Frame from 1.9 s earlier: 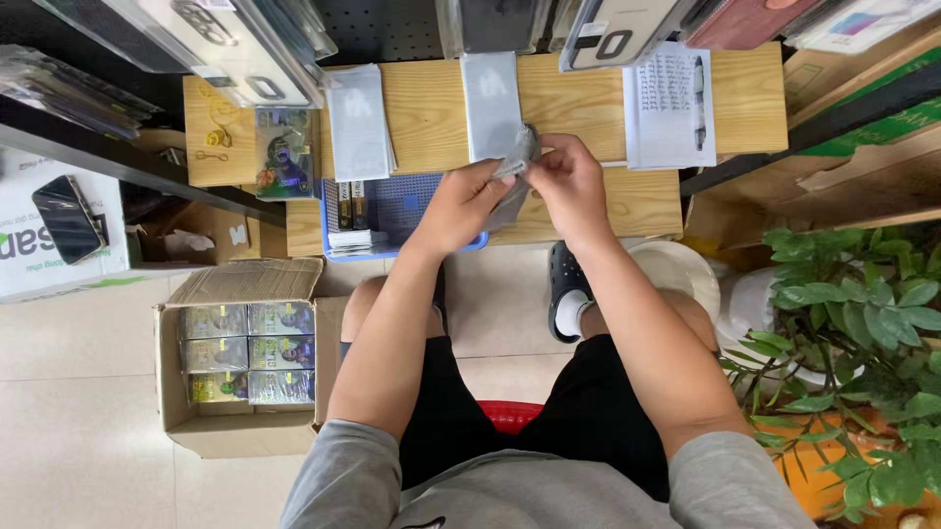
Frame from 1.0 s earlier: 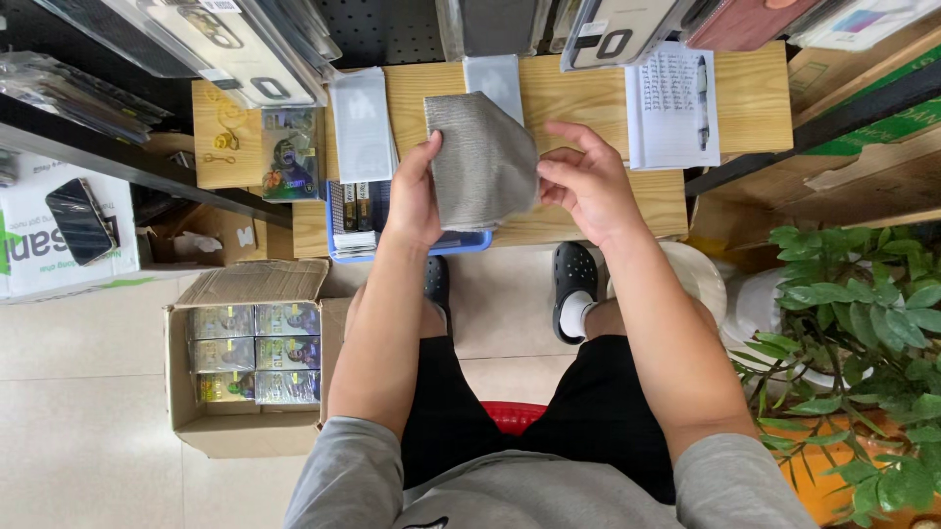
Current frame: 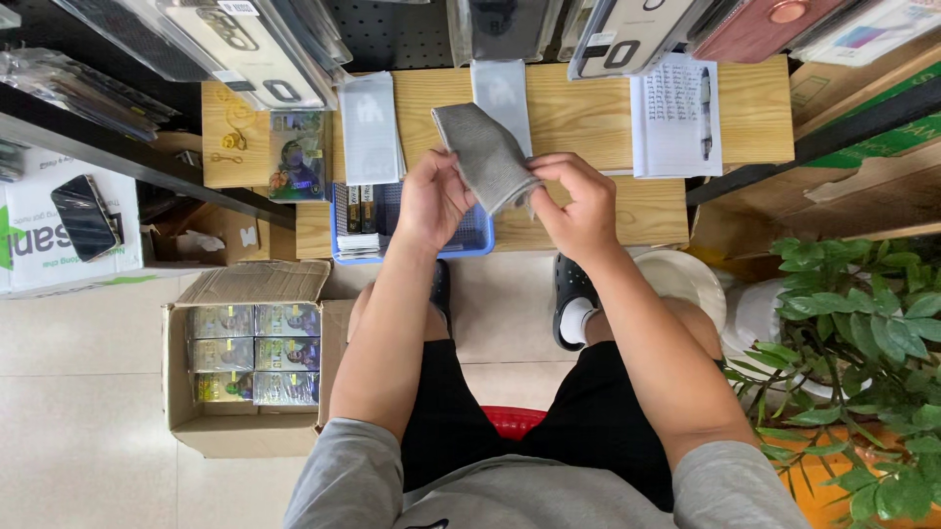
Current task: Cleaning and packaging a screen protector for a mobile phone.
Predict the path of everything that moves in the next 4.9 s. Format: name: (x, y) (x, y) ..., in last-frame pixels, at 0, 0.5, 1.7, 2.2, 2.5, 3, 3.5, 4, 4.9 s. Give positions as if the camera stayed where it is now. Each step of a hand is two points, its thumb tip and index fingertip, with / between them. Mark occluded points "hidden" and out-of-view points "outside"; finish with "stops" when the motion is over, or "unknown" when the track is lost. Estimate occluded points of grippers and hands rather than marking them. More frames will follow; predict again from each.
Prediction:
gray microfiber cloth: (485, 157) (503, 158) (516, 176) (516, 183) (533, 177) (533, 168) (512, 200) (511, 205) (514, 193)
left hand: (451, 155)/(470, 144) (459, 150)/(476, 129) (502, 173)/(497, 150) (515, 172)/(504, 155) (522, 186)/(521, 163) (547, 214)/(540, 159) (513, 176)/(525, 156) (506, 184)/(512, 143) (508, 184)/(503, 155)
right hand: (536, 181)/(529, 180) (536, 174)/(547, 180) (531, 170)/(527, 179) (525, 176)/(517, 180) (540, 163)/(535, 160) (545, 167)/(546, 143) (524, 181)/(533, 158) (527, 179)/(528, 176) (527, 179)/(523, 180)

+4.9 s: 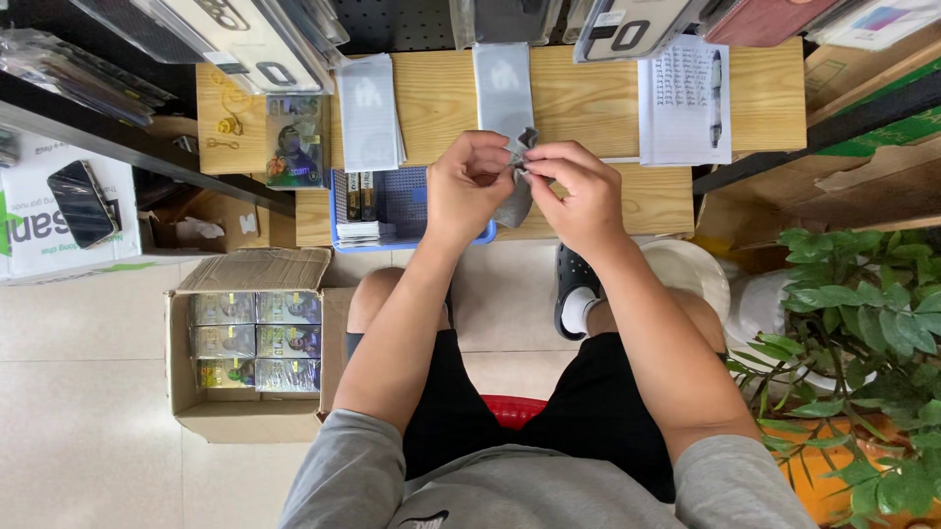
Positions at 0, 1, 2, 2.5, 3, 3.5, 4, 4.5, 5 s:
gray microfiber cloth: (516, 182) (514, 192) (511, 195) (513, 200) (511, 197) (514, 196) (490, 170) (507, 130) (568, 188)
left hand: (511, 172)/(505, 142) (520, 171)/(512, 148) (517, 167)/(514, 151) (517, 167)/(513, 151) (522, 173)/(520, 159) (528, 189)/(523, 165) (461, 137)/(452, 112) (375, 118)/(361, 98) (455, 155)/(465, 116)
right hand: (530, 167)/(526, 168) (530, 169)/(527, 168) (523, 172)/(520, 173) (525, 171)/(528, 171) (533, 170)/(536, 176) (530, 172)/(534, 170) (546, 174)/(549, 175) (617, 129)/(627, 119) (616, 141)/(624, 136)

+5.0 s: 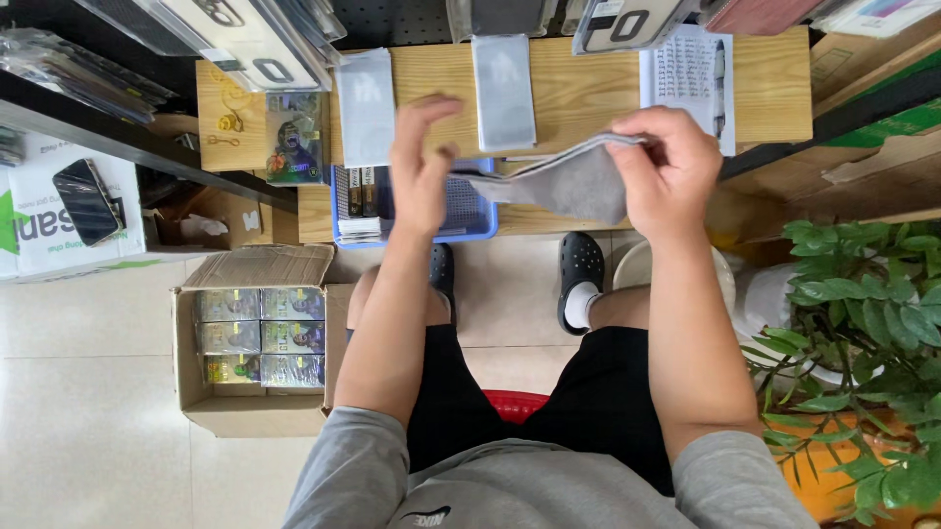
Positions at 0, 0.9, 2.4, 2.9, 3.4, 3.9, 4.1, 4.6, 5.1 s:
gray microfiber cloth: (566, 181) (557, 160) (526, 148) (523, 154) (530, 138) (535, 139) (532, 134) (537, 144) (532, 127)
left hand: (452, 149)/(461, 110) (455, 173)/(436, 175) (423, 131)/(424, 125) (429, 141)/(427, 131) (402, 119)/(400, 105) (402, 125)/(402, 133) (405, 128)/(404, 136) (409, 131)/(402, 142) (430, 126)/(418, 101)
right hand: (614, 132)/(622, 127) (681, 90)/(690, 101) (628, 125)/(625, 110) (632, 134)/(626, 117) (669, 117)/(677, 100) (671, 116)/(676, 104) (660, 111)/(665, 103) (679, 120)/(676, 114) (636, 111)/(655, 82)

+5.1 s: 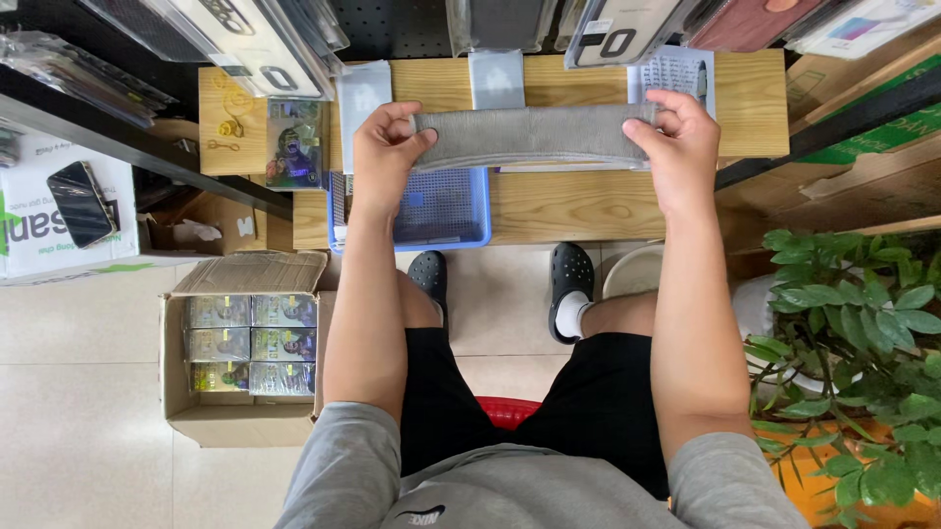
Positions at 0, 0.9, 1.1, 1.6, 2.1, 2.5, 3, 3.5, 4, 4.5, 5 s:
gray microfiber cloth: (529, 135) (524, 151) (515, 155) (506, 154) (499, 165) (499, 186) (497, 168) (529, 158) (525, 167) (505, 165) (573, 149)
left hand: (431, 133)/(420, 108) (490, 137)/(482, 125) (506, 141)/(495, 129) (518, 146)/(507, 134) (484, 156)/(490, 133) (490, 164)/(501, 143) (461, 140)/(460, 115) (497, 173)/(505, 137) (506, 140)/(514, 157) (478, 130)/(486, 154) (398, 147)/(358, 113)
right hand: (628, 122)/(646, 95) (566, 138)/(583, 104) (538, 151)/(551, 110) (519, 165)/(528, 121) (531, 177)/(528, 151) (506, 235)/(518, 217) (517, 185)/(538, 206) (564, 135)/(578, 104) (532, 146)/(529, 154) (498, 165)/(512, 177) (576, 131)/(572, 137)

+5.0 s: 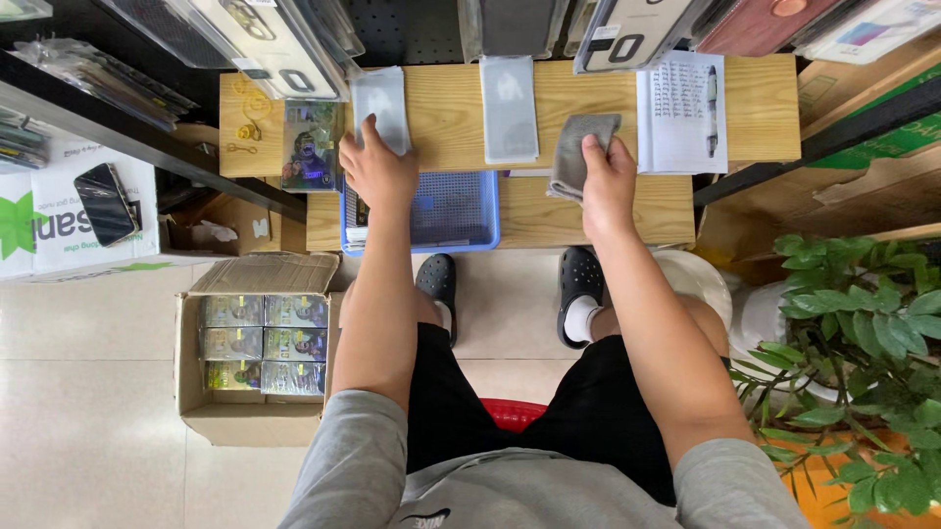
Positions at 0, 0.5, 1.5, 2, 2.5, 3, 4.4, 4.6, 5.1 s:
gray microfiber cloth: (581, 154) (579, 153) (599, 124) stops
white translucent protector sleeve: (379, 113) (382, 119) (515, 128) (519, 124) (490, 162) (475, 157) (555, 237) (557, 246) (550, 248)
black screen protector with gorilla print: hidden hidden hidden hidden hidden (482, 148) (581, 194) (626, 159) (614, 157)
left hand: (409, 152)/(372, 119) (402, 173)/(377, 131) (514, 202)/(491, 167) (534, 199)/(505, 168) (459, 122)/(530, 121) (427, 115)/(519, 131) (534, 173)/(604, 234) (538, 195)/(611, 232) (543, 188)/(615, 207)
right hand: (584, 137)/(580, 142) (576, 137)/(576, 149) (595, 122)/(607, 100) (548, 143)/(544, 141) (506, 180)/(502, 179) (491, 198)/(492, 207) (652, 174)/(584, 107) (714, 115)/(670, 71) (695, 108)/(656, 80)

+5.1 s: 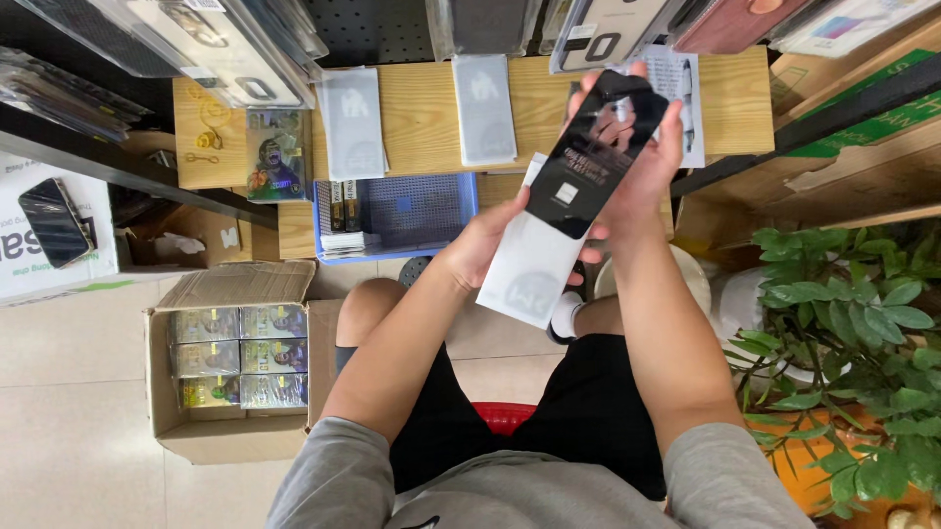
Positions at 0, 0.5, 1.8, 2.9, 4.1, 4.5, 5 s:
white translucent protector sleeve: (535, 256) (516, 212) (409, 146) (485, 181) (502, 189) (499, 187) (482, 180)
black screen protector with gorilla print: (595, 154) (514, 213) (418, 159) (484, 193) (499, 199) (497, 194) (488, 189)
left hand: (525, 191)/(598, 207) (474, 147)/(555, 178) (363, 116)/(440, 105) (452, 145)/(519, 150) (482, 153)/(528, 164) (472, 149)/(516, 141) (460, 146)/(516, 146)
right hand: (675, 102)/(635, 74) (565, 150)/(524, 126) (436, 290)/(413, 240) (521, 195)/(528, 117) (518, 189)/(517, 109) (504, 193)/(505, 113) (510, 191)/(521, 110)

